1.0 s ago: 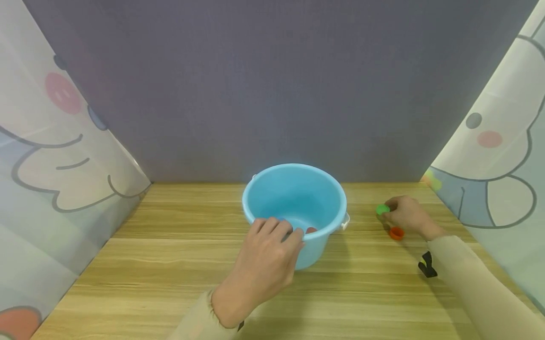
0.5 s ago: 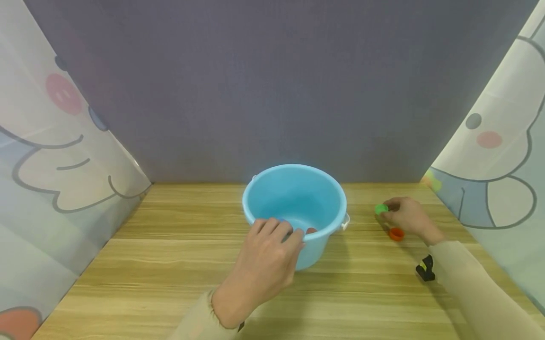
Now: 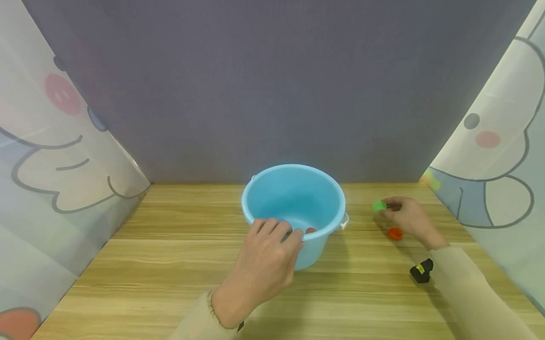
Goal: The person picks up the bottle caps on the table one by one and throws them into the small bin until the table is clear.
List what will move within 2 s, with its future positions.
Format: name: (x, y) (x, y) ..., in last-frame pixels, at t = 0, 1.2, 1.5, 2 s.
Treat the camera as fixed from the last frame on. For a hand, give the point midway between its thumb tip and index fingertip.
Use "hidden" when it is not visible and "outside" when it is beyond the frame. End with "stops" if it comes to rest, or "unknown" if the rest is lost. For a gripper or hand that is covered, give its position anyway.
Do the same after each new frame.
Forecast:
light green bottle cap: (380, 206) (363, 201) (359, 200) (354, 198)
right hand: (384, 209) (368, 203) (364, 203) (360, 200)

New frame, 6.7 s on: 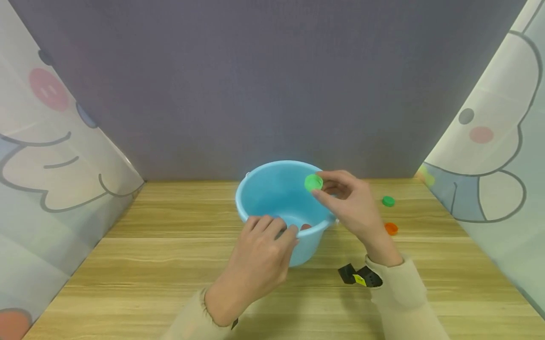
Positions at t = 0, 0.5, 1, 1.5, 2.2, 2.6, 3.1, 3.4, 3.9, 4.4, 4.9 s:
light green bottle cap: hidden (308, 185) (309, 184) (260, 215) hidden hidden hidden hidden hidden hidden hidden

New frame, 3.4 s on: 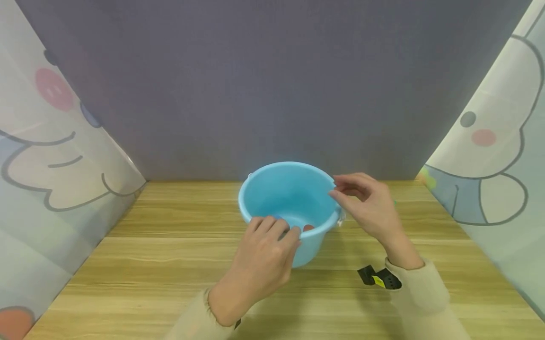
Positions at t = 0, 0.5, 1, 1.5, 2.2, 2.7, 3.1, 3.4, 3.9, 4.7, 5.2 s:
right hand: (336, 190) (350, 192) (364, 198) (375, 203) (386, 214) (393, 220) (397, 225) (398, 227) (398, 231) (398, 236) (396, 236)

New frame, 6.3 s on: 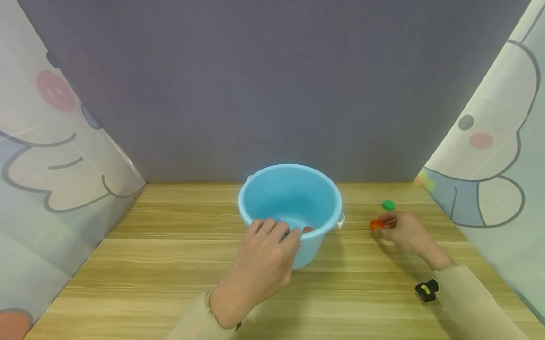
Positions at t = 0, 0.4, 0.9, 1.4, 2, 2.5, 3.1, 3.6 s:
orange bottle cap: (377, 225) (373, 224) (367, 222) (358, 218) (350, 215) (348, 209) (348, 203) (347, 202)
right hand: (381, 230) (376, 229) (371, 227) (362, 222) (354, 219) (352, 213) (350, 207) (350, 204)

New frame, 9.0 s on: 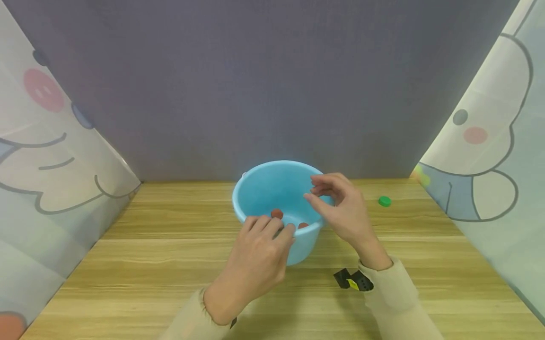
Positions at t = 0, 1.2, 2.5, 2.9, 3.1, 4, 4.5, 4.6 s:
right hand: (310, 192) (319, 188) (340, 180) (349, 178) (351, 178) (362, 180) (368, 180) (370, 179)

